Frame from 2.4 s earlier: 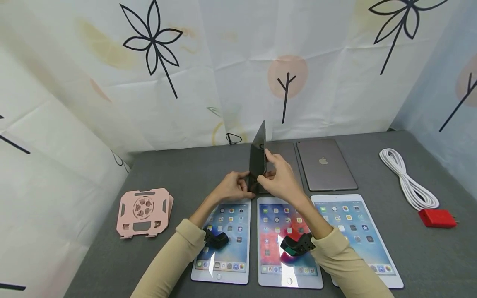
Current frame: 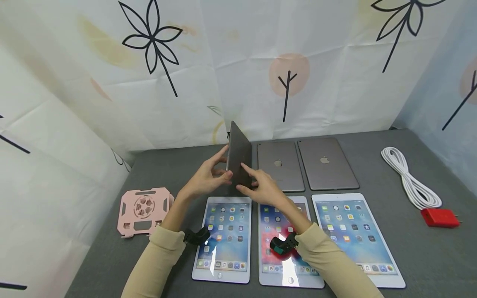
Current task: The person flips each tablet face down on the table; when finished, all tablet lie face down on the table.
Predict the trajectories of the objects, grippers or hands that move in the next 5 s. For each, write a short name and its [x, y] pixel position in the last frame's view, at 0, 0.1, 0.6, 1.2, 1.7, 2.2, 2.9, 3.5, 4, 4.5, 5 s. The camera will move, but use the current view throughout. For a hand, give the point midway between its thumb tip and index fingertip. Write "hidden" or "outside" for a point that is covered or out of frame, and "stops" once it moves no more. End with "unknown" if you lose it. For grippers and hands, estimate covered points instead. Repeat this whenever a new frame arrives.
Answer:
small space gray tablet: [239, 159] [238, 159] [232, 161] [231, 166] stops
left hand: [230, 159] [228, 160] [216, 169] [212, 178] [214, 180] [215, 181] [216, 183] [216, 182] [220, 183] [255, 184] [293, 191]
right hand: [239, 176] [239, 177] [238, 183] [245, 186] [246, 185] [246, 186] [247, 184] [247, 184] [252, 188] [290, 194] [324, 197]

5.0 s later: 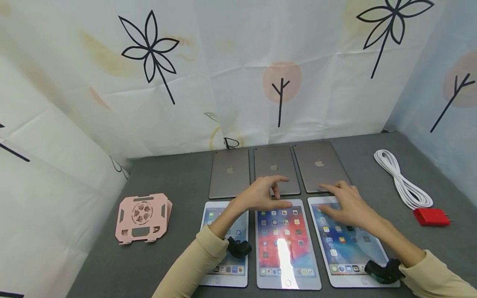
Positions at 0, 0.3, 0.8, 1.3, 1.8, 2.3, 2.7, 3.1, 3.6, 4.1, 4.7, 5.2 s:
large gold tablet with white bezel and blue wallpaper: [350, 238] [350, 238] [350, 238] [351, 237] [354, 234] [354, 230] [352, 229] [350, 228] [347, 228] [340, 228] [328, 230] [323, 229]
left hand: [289, 193] [302, 198] [313, 209] [314, 210] [314, 210] [317, 210] [325, 212] [330, 211] [330, 205] [327, 182] [316, 187] [307, 188]
right hand: [320, 198] [336, 201] [351, 205] [356, 208] [360, 201] [358, 190] [352, 186] [345, 185] [340, 185] [331, 192] [325, 204] [328, 199]

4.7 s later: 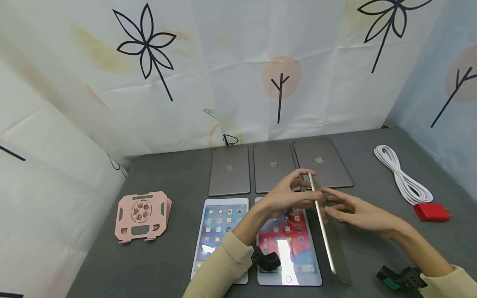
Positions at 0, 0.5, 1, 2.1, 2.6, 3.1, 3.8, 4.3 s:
large gold tablet with white bezel and blue wallpaper: [329, 227] [323, 226] [341, 228] [347, 231] [351, 232] stops
left hand: [317, 185] [308, 186] [317, 192] [316, 202] stops
right hand: [326, 201] [328, 196] [347, 192] [354, 198] [355, 200] [355, 201] [355, 202] [337, 200]

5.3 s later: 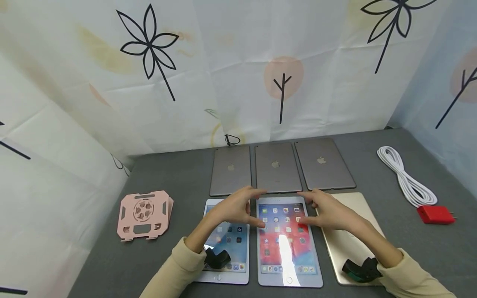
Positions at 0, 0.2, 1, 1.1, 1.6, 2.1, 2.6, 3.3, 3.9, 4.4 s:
gold tablet with white bezel and red wallpaper: [287, 239] [287, 239] [288, 238] [287, 238] [288, 237] [295, 236] [311, 232] [322, 232] [318, 231] [312, 228]
left hand: [265, 210] [260, 212] [261, 214] [261, 214] [263, 214] [271, 213] [287, 212] [305, 214] [307, 212] [299, 191]
right hand: [297, 211] [298, 211] [303, 208] [303, 207] [304, 203] [312, 197] [325, 190] [328, 188] [310, 183] [302, 183]

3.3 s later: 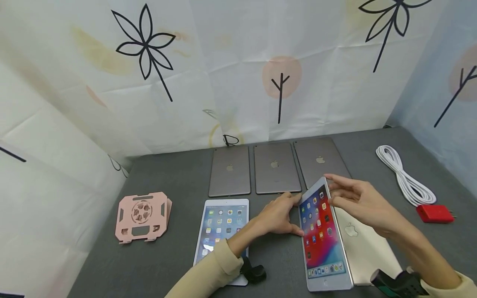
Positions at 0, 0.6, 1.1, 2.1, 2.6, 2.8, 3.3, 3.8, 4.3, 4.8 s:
gold tablet with white bezel and red wallpaper: [321, 233] [317, 231] [311, 229] [294, 231] [289, 233] [287, 235] [284, 236] [289, 237] stops
left hand: [304, 215] [306, 212] [298, 192] [285, 191] [271, 197] [267, 200] [261, 207] [264, 209] stops
right hand: [327, 188] [309, 183] [301, 184] [289, 200] [288, 207] [288, 210] [293, 209] stops

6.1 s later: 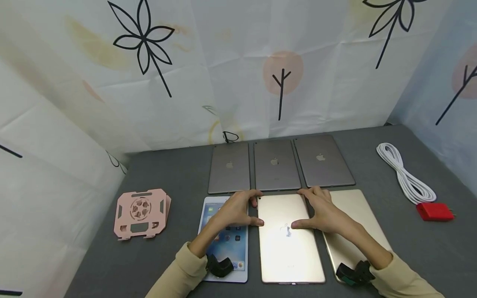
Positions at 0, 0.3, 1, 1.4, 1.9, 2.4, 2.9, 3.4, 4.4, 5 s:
small white tablet with blue wallpaper: [221, 237] [221, 237] [221, 237] [221, 237] [222, 237] [222, 237] [223, 235] [238, 235] [258, 231] [253, 229]
left hand: [264, 210] [264, 210] [232, 213] [209, 213] [209, 215] [209, 215] [209, 214] [223, 214] [248, 214] [248, 213]
right hand: [293, 211] [290, 213] [247, 209] [242, 212] [244, 210] [244, 206] [244, 204] [257, 201] [268, 188] [251, 186]

